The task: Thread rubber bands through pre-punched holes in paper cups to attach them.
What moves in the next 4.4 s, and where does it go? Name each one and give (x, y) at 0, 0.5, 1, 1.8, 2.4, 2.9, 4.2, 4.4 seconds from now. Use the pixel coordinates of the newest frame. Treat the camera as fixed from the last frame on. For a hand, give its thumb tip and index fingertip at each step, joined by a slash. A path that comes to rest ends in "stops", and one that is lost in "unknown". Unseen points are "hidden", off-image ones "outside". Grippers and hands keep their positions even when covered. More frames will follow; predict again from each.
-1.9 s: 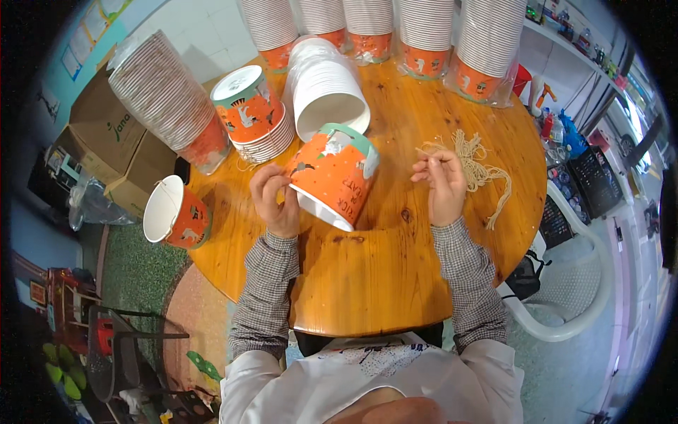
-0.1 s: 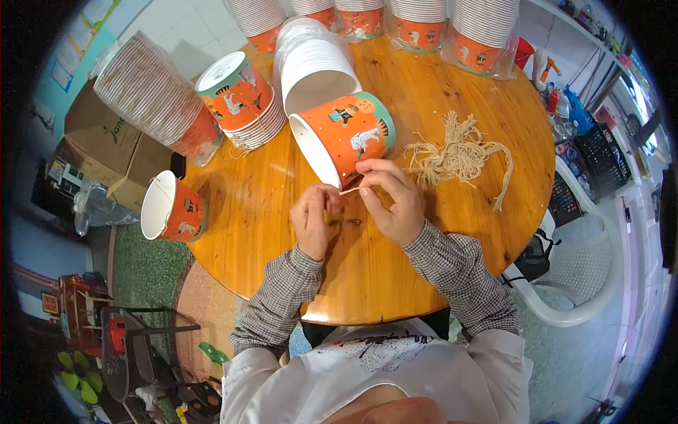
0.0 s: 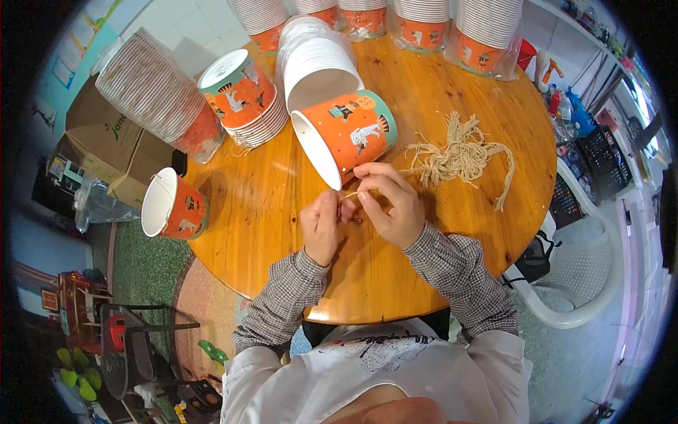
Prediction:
orange paper cup: (344, 134) (344, 134) (337, 128) (343, 132) (350, 135) (350, 141) (282, 189) (321, 177)
piece of beige twine: (353, 194) (354, 193) (359, 158) (356, 166) (357, 179) (392, 161) (419, 185) (425, 184)
bundle of beige twine: (461, 157) (461, 157) (461, 157) (461, 157) (461, 157) (476, 130) (513, 132) (513, 132)
left hand: (326, 188)/(347, 205) (342, 193)/(341, 195) (332, 168)/(319, 151) (348, 181)/(335, 154) (354, 184)/(350, 175) (321, 180)/(319, 180) (354, 168)/(352, 162) (364, 163)/(364, 155)
right hand: (366, 191)/(366, 185) (358, 194)/(363, 187) (362, 160)/(364, 160) (360, 166)/(365, 164) (361, 174)/(366, 171) (479, 142)/(479, 140) (353, 198)/(348, 194) (361, 203)/(357, 198)

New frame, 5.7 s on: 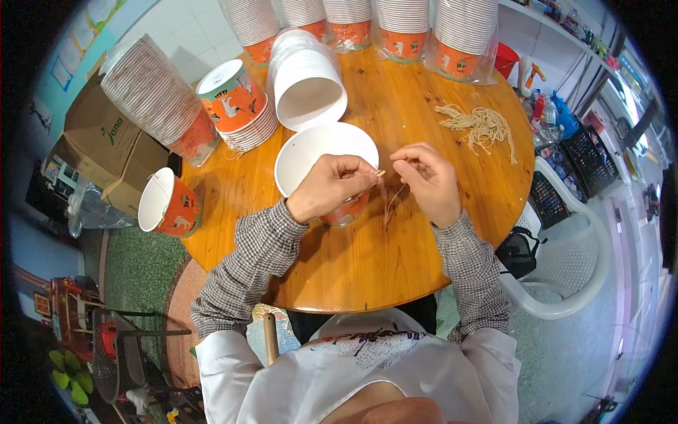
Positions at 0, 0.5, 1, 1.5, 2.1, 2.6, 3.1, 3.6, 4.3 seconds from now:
piece of beige twine: (390, 201) (383, 200) (374, 193) (376, 183) (369, 179) (368, 180) (366, 180) (372, 180) (377, 176)
left hand: (376, 178)/(377, 182) (376, 180)/(378, 185) (363, 165)/(365, 164) (367, 172)/(369, 159) (362, 173)/(361, 168) (361, 178)/(361, 171) (359, 168)/(368, 176) (364, 184)/(365, 178) (373, 187)/(369, 177)
right hand: (396, 165)/(395, 159) (389, 176)/(387, 169) (393, 179)/(394, 174) (383, 166)/(374, 166) (374, 183)/(375, 182) (376, 179)/(376, 178) (374, 179)/(374, 170) (384, 171)/(384, 166) (386, 163)/(387, 162)

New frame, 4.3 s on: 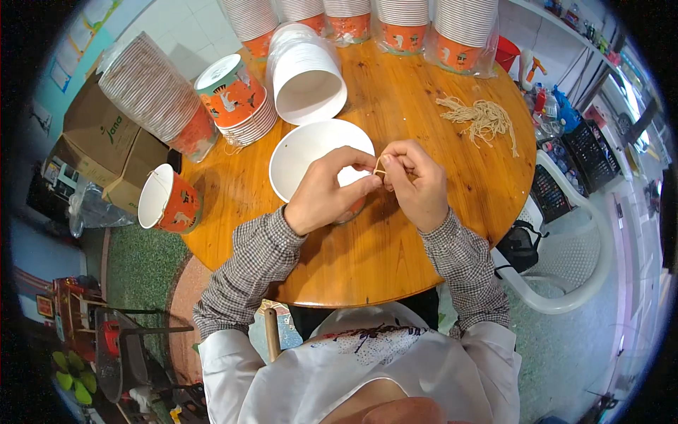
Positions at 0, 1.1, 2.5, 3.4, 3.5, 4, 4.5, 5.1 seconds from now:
orange paper cup: (322, 165) (325, 171) (328, 142) (328, 142) (328, 142) (328, 142) (329, 166) (321, 168)
piece of beige twine: (378, 170) (398, 195) (296, 186) (377, 216) (376, 217) (378, 139) (381, 113) (359, 147)
left hand: (374, 181)/(370, 170) (340, 215)/(346, 207) (375, 226)/(375, 218) (371, 219)/(369, 214) (371, 221)/(369, 215) (406, 216)/(409, 197) (310, 214)/(319, 197) (332, 212)/(337, 194)
right hand: (388, 156)/(388, 155) (434, 167)/(426, 152) (388, 218)/(385, 210) (387, 216)/(387, 213) (387, 215)/(387, 212) (408, 65)/(401, 66) (467, 103)/(462, 102) (373, 212)/(373, 209)

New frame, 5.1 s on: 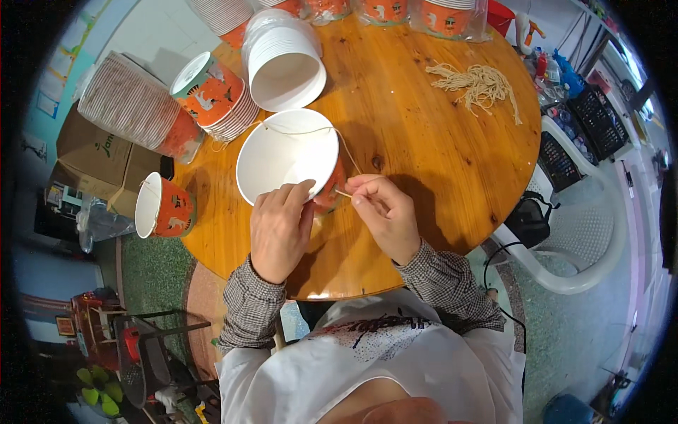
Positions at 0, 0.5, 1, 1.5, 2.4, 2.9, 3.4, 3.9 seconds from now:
piece of beige twine: (335, 129) (329, 129) (321, 131) (299, 156) (302, 159) (310, 161) (309, 165) (316, 176)
left hand: (312, 204)/(314, 184) (315, 207)/(317, 184) (317, 208)/(316, 197) (324, 217)/(319, 212) (317, 200)/(314, 189) (318, 192)/(319, 192) (322, 199)/(323, 200) (319, 203)/(317, 196)
right hand: (358, 198)/(357, 195) (338, 209)/(344, 204) (339, 205)/(343, 197) (324, 175)/(325, 167) (319, 187)/(322, 182) (328, 189)/(321, 176) (351, 190)/(350, 176) (363, 171)/(368, 166)

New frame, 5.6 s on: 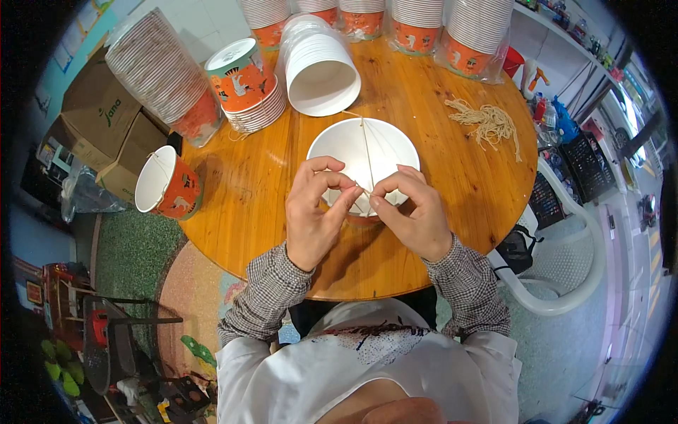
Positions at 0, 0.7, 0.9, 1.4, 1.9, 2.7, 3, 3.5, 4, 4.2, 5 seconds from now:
orange paper cup: (363, 165) (362, 165) (364, 166) (366, 167) (362, 170) (363, 172) (367, 177) (369, 178) (375, 198) (380, 192) (353, 170)
piece of beige twine: (370, 167) (373, 163) (369, 165) (379, 166) (378, 168) (377, 178) (383, 180) (373, 167) (411, 183) (435, 167) (407, 192)
left hand: (352, 188)/(344, 178) (366, 201)/(368, 196) (363, 195)/(368, 196) (363, 196)/(366, 196) (367, 203)/(366, 198) (347, 228)/(351, 221) (353, 229)/(355, 221) (375, 212)/(373, 211) (376, 238)/(374, 239) (379, 244)/(379, 243) (321, 197)/(324, 188)
right hand: (377, 200)/(381, 199) (381, 192)/(381, 189) (376, 202)/(375, 194) (376, 198)/(379, 190) (379, 193)/(384, 191) (389, 186)/(394, 183) (395, 175)/(401, 174) (390, 191)/(386, 181) (431, 183)/(426, 173) (453, 159)/(453, 152) (413, 203)/(414, 189)

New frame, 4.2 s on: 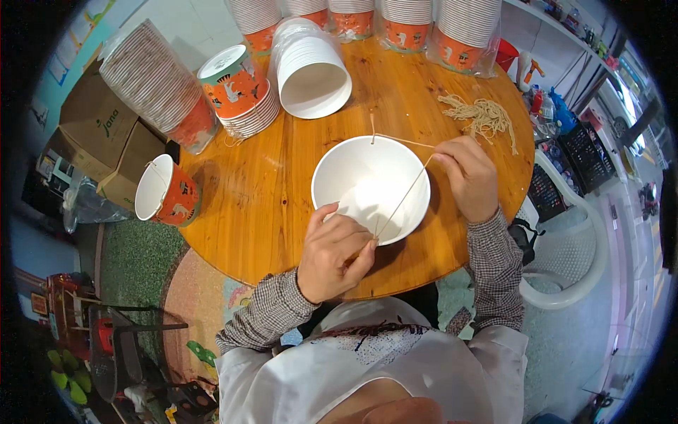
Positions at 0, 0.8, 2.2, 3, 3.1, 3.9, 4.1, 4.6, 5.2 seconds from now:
orange paper cup: (371, 191) (344, 170) (233, 76) stops
orange paper cup: (316, 90) (316, 90) (316, 90) (316, 92) (318, 92) (334, 123) (324, 137) stops
piece of beige twine: (426, 163) (399, 190) hidden hidden hidden hidden hidden hidden hidden
piece of beige twine: hidden hidden hidden hidden hidden hidden (477, 137) (454, 132) (444, 165)
left hand: (372, 244)/(372, 242) (314, 199)/(316, 189) (269, 117)/(270, 120) (293, 112)/(287, 114) (294, 114)/(288, 113) (288, 131)/(301, 113) (276, 140)/(290, 121) (317, 178)/(323, 167) (417, 184)/(414, 195)
right hand: (445, 155)/(444, 148) (407, 201)/(406, 187) (364, 113)/(368, 106) (350, 91)/(356, 91) (352, 94)/(357, 89) (486, 131)/(486, 129) (484, 128)/(483, 125) (460, 135)/(461, 134) (422, 193)/(423, 185)

